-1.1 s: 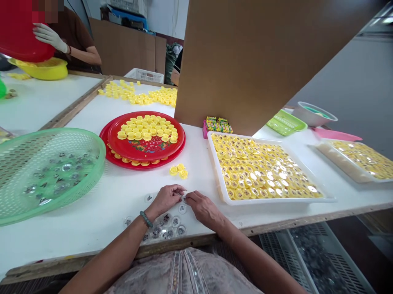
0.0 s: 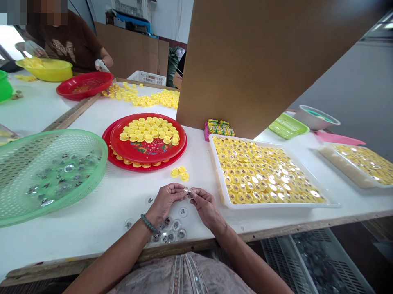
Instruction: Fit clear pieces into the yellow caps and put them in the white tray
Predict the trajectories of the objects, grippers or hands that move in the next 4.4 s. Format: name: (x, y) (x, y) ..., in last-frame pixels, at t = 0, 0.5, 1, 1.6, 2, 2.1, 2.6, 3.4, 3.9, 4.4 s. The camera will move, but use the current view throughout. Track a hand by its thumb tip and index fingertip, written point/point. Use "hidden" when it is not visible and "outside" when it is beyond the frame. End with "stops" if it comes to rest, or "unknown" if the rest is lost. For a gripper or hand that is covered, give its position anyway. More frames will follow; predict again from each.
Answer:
yellow cap: (175, 172) (175, 172) (175, 172) (175, 172) (175, 172) (175, 174) (178, 186) (181, 190) (180, 194) (179, 194)
clear printed disc: (189, 193) (189, 189) (188, 191) (187, 189) (190, 190) (192, 192) (190, 195) (182, 189) (180, 192) (182, 193)
left hand: (187, 193)/(185, 188) (187, 191)/(185, 186) (190, 196)/(187, 191) (186, 187)/(185, 187) (182, 184)/(184, 180) (178, 180)/(182, 172) (176, 189)/(180, 179) (176, 188)/(180, 186) (182, 189)/(178, 187) (183, 189)/(177, 192)
right hand: (193, 193)/(190, 193) (192, 190)/(189, 193) (193, 192)/(187, 188) (187, 198)/(187, 185) (189, 195)/(188, 187) (190, 196)/(190, 189) (188, 200)/(188, 191) (184, 191)/(179, 190) (182, 195)/(183, 194) (185, 195)/(185, 194)

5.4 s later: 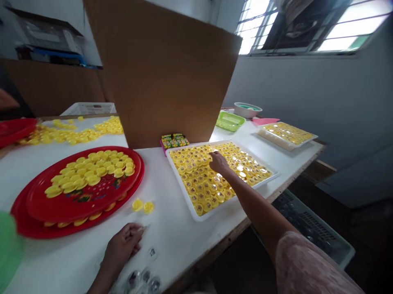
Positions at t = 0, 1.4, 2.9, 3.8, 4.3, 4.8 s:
yellow cap: (138, 205) (138, 205) hidden (140, 233) (139, 233) (143, 232)
clear printed disc: hidden (146, 230) (159, 224) (148, 231) (142, 230) (144, 229)
left hand: (145, 226)/(142, 228) (143, 231)/(145, 227) (141, 213)/(149, 205) (136, 239)/(142, 222) (139, 236)/(143, 227) (143, 229)/(141, 227)
right hand: (213, 161)/(209, 153) (149, 229)/(148, 232) (157, 231)/(155, 221) (151, 234)/(144, 228) (146, 232)/(141, 232) unknown

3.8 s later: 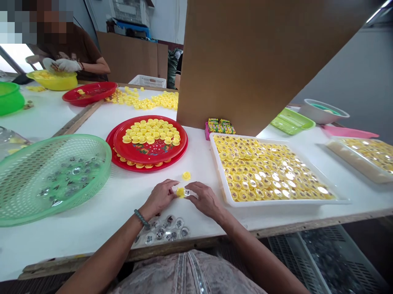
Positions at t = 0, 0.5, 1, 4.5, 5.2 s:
yellow cap: (181, 192) (180, 191) (182, 193) (259, 155) hidden
clear printed disc: (187, 193) (181, 190) (183, 191) (262, 154) hidden
left hand: (176, 194)/(181, 184) (178, 193)/(182, 189) (182, 190)/(180, 188) (187, 187)/(180, 189) (182, 188)/(178, 189)

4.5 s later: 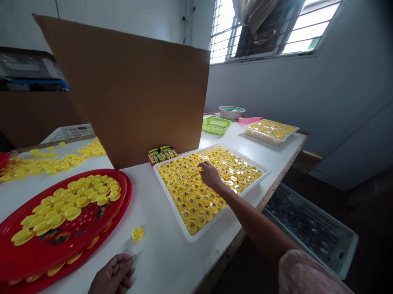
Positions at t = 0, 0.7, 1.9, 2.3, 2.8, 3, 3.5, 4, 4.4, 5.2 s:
yellow cap: (138, 234) (138, 234) (138, 234) (138, 234) (138, 234) (138, 234) (138, 234) (138, 234) (137, 232) (144, 253)
clear printed disc: hidden hidden (127, 261) (124, 270) (127, 270) (128, 270) (128, 269) (135, 264) (150, 250) (142, 255)
left hand: (134, 255)/(131, 259) (125, 263)/(124, 266) (121, 258)/(132, 261) (122, 265)/(124, 261) (122, 268)/(127, 253) (123, 271)/(125, 254) (123, 272)/(124, 253) (132, 261)/(133, 260) (138, 241)/(138, 244) (130, 265)/(138, 241)
right hand: (201, 172)/(197, 168) outside (134, 258)/(130, 257) (132, 270)/(119, 272) (131, 276)/(132, 271) (129, 280)/(131, 271) (131, 269)/(134, 260) (139, 269)/(135, 255) (149, 255)/(145, 244) (147, 260)/(137, 256)

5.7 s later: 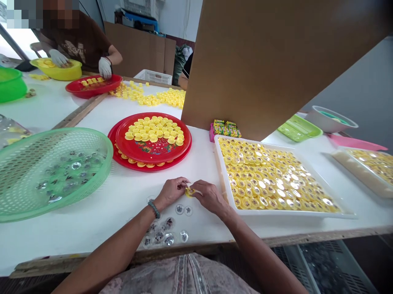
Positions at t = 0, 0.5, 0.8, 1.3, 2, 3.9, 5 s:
left hand: (186, 189)/(191, 183) (184, 190)/(191, 184) (187, 191)/(189, 183) (188, 190)/(188, 185) (193, 189)/(188, 186) (172, 140)/(170, 129) (173, 143)/(172, 134)

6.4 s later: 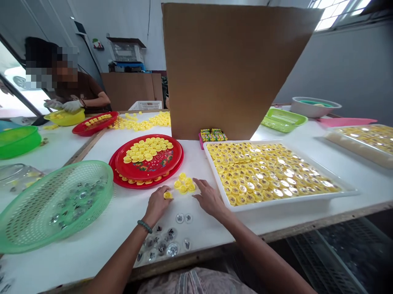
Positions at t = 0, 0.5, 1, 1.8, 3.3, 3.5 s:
handful of yellow caps: (184, 185) (184, 185) (185, 185) (177, 183) (175, 185) (175, 186)
left hand: (171, 198)/(172, 189) (179, 205)/(178, 197) (185, 196)/(186, 187) (175, 191)/(176, 186) (165, 187)/(167, 190) (165, 189)/(166, 192)
right hand: (196, 196)/(193, 180) (198, 197)/(192, 188) (197, 196)/(191, 188) (184, 189)/(183, 191) (182, 182)/(184, 185) (182, 182)/(184, 185)

